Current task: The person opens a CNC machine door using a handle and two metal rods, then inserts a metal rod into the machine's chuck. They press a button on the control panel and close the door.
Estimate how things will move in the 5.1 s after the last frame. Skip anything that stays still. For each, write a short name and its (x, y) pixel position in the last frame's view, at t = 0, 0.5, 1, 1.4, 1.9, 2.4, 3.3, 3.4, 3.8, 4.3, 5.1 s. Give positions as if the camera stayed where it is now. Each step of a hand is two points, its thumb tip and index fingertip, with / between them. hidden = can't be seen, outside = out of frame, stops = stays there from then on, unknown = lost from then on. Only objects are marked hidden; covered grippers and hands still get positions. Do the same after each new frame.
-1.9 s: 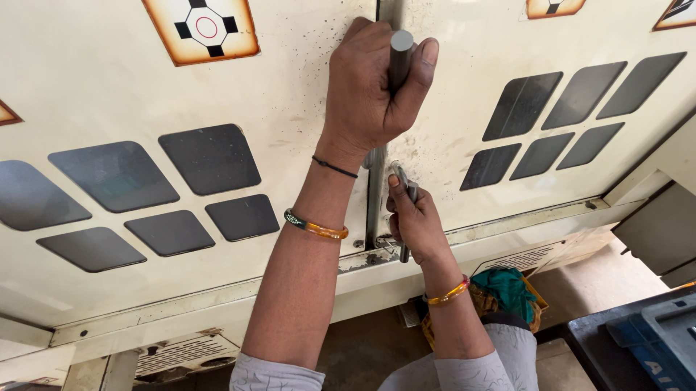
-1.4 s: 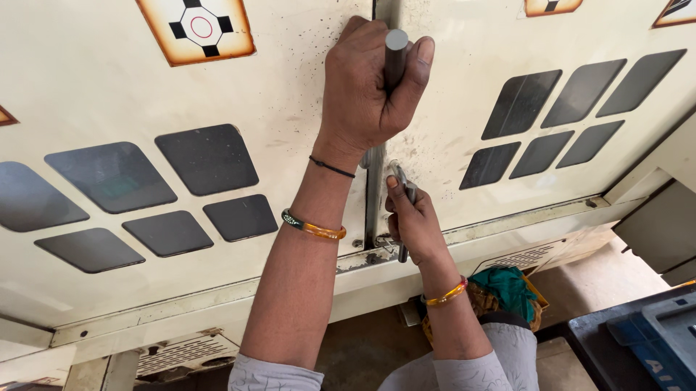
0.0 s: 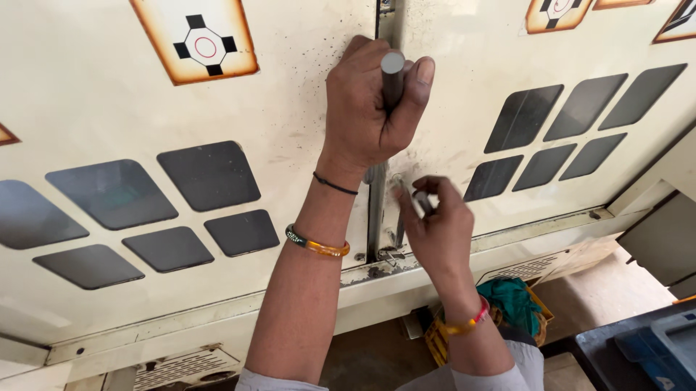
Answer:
dark grey metal rod: (393, 87) (394, 94) (389, 101) (387, 102) (383, 104) (383, 104) (382, 103) (382, 103) (382, 103) (378, 105) (376, 106)
shiny machined steel rod: (423, 203) (454, 157) (422, 171) (400, 211) stops
left hand: (430, 64)/(396, 104) (434, 68)/(405, 104) (431, 79)/(406, 107) (430, 79)/(402, 113) (427, 78)/(401, 111) (424, 74)/(396, 114) (423, 76)/(393, 118) (423, 76)/(393, 118) (423, 76)/(394, 118) (419, 78)/(389, 118) (415, 74)/(386, 112)
right hand: (401, 191)/(420, 188) (483, 125)/(451, 146) (436, 140)/(408, 171) (392, 200)/(396, 211) (403, 203)/(398, 216) (400, 198)/(397, 213) (398, 195)/(396, 214) stops

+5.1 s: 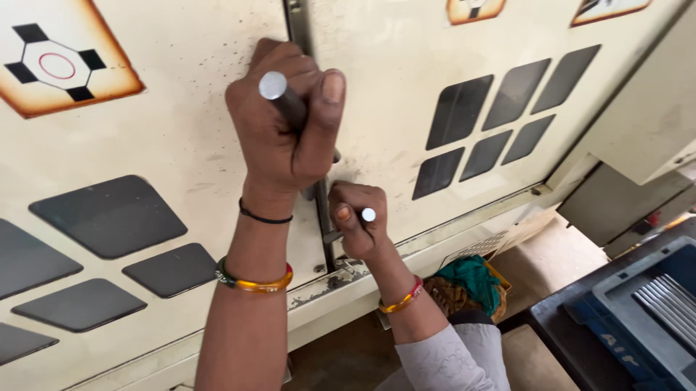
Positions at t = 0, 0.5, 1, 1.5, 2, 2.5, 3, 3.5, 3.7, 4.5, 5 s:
cream sliding door with long handle: (98, 195) (98, 195) (98, 195) (98, 195) (98, 195) (90, 193) (99, 188) (132, 159) (153, 146) (184, 80) (261, 65)
cream sliding door with short handle: (462, 109) (462, 109) (462, 109) (462, 109) (462, 109) (466, 109) (540, 82) (578, 75) (560, 88) hidden hidden
dark grey metal rod: (299, 117) (300, 118) (297, 120) (298, 120) (298, 120) (300, 123) (301, 124) (322, 113) (326, 103) (323, 92) (404, 47)
shiny machined steel rod: (348, 226) (346, 225) (349, 227) (349, 226) (347, 226) (352, 223) (453, 178) (551, 134) (568, 127) (356, 150) (343, 129)
left hand: (336, 77)/(314, 121) (337, 74)/(306, 123) (333, 79)/(311, 122) (334, 78)/(312, 122) (334, 80)/(312, 123) (336, 82)/(313, 125) (335, 79)/(319, 110) (347, 57)/(326, 113) (345, 43)/(328, 105) (321, 32)/(319, 89) outside/(394, 48)
right hand: (340, 205)/(346, 220) (338, 203)/(344, 219) (339, 205)/(346, 223) (341, 205)/(345, 222) (339, 204)/(345, 222) (341, 202)/(350, 216) (468, 150)/(455, 173) (584, 102)/(562, 125) (601, 86)/(587, 109) (350, 121)/(354, 119) (334, 79)/(346, 105)

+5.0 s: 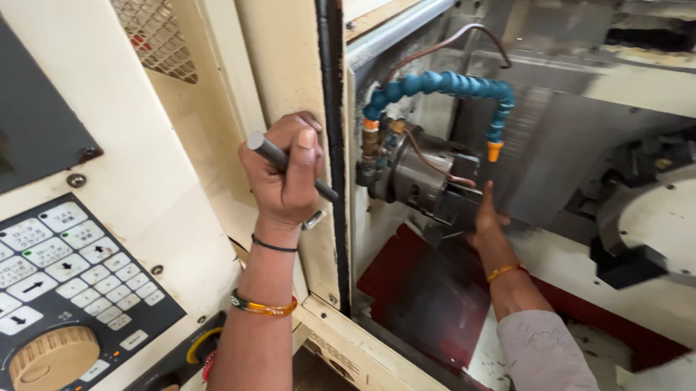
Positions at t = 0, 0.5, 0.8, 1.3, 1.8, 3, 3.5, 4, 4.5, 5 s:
dark grey metal rod: (294, 167) (328, 171) (334, 171) (311, 172) (302, 174) (295, 176) (519, 329) outside outside outside
shiny machined steel rod: (470, 230) (511, 224) (537, 220) (509, 228) (466, 232) (519, 287) hidden hidden hidden hidden
shiny machined steel rod: (468, 189) (507, 198) (533, 202) (501, 200) (481, 193) (485, 198) (485, 198) (485, 198) (485, 198) hidden
left hand: (306, 130)/(310, 166) (343, 129)/(346, 167) (350, 131)/(350, 170) (325, 136)/(328, 170) (315, 138)/(320, 172) (308, 143)/(311, 151) unknown
right hand: (489, 181)/(502, 213) (538, 195)/(550, 207) (560, 207)/(580, 211) (533, 206)/(546, 207) (480, 201)/(499, 194) (502, 245)/(508, 228) unknown

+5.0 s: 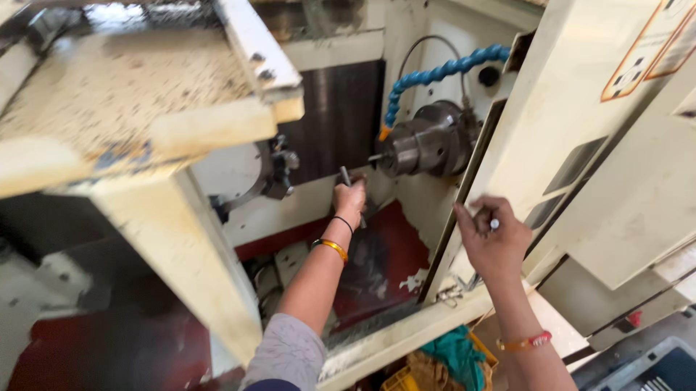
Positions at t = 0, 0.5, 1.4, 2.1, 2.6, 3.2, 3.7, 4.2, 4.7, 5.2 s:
dark grey metal rod: (352, 193) (361, 176) (367, 169) (389, 183) (356, 162) (358, 164) (365, 163) (378, 160) stops
shiny machined steel rod: (487, 226) (509, 221) (539, 211) (536, 211) (549, 206) (551, 205) stops
shiny steel rod with stepped end: (376, 159) (375, 158) (373, 164) (537, 190) (551, 187) (554, 188) (555, 188) stops
left hand: (365, 172)/(362, 183) (365, 151)/(370, 163) (376, 157)/(377, 163) (402, 173)/(409, 166) (363, 153)/(355, 149) (347, 160)/(334, 157) (349, 164)/(342, 161) (369, 168)/(363, 153) (374, 184)/(368, 160) (375, 182)/(369, 161)
right hand: (463, 205)/(478, 207) (479, 200)/(497, 216) (498, 194)/(519, 202) (520, 187)/(529, 207) (534, 182)/(541, 201) (537, 182)/(544, 200) stops

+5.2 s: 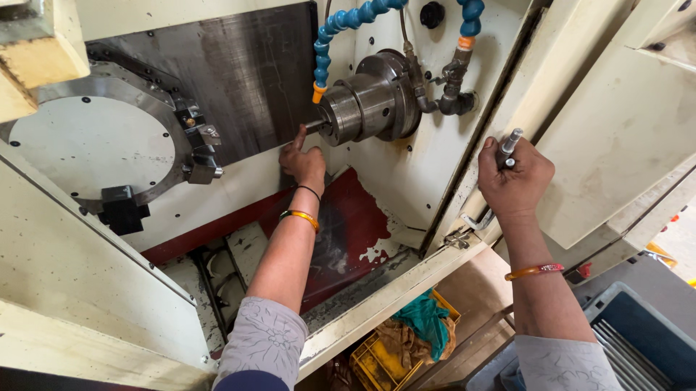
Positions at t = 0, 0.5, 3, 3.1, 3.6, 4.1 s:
cream sliding door with short handle: (555, 85) (555, 85) outside outside hidden hidden
shiny machined steel rod: (508, 164) (506, 165) hidden (272, 387) outside outside
shiny steel rod with stepped end: (511, 142) (508, 145) hidden hidden (170, 387) outside
right hand: (492, 139)/(500, 156) (491, 139)/(501, 158) (237, 332)/(241, 346) (247, 335)/(249, 350) outside outside

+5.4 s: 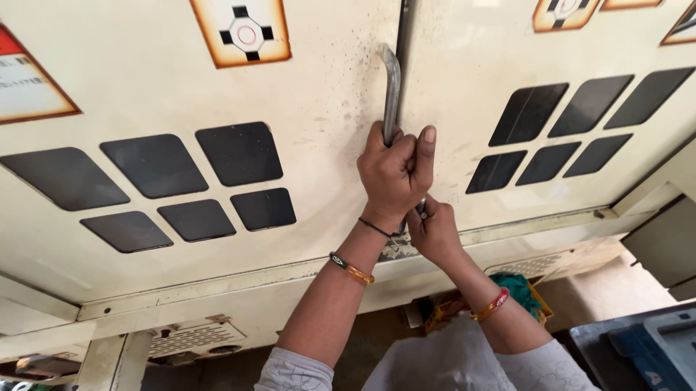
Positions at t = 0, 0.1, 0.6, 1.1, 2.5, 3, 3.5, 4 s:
shiny machined steel rod: (420, 214) (421, 212) (421, 237) (382, 278) (342, 306) (353, 316) (359, 300) (369, 284)
shiny steel rod with stepped end: (422, 206) (421, 205) (425, 228) (380, 269) (347, 306) (358, 316) (366, 298) (378, 282)
left hand: (433, 128)/(409, 167) (433, 129)/(411, 165) (417, 225)/(412, 201) (383, 277)/(384, 259) (356, 312)/(350, 318) (370, 322)/(363, 322) (370, 305)/(370, 297) (379, 286)/(384, 276)
right hand: (407, 206)/(409, 210) (407, 206)/(408, 209) (407, 229)/(406, 221) (367, 271)/(369, 256) outside outside unknown

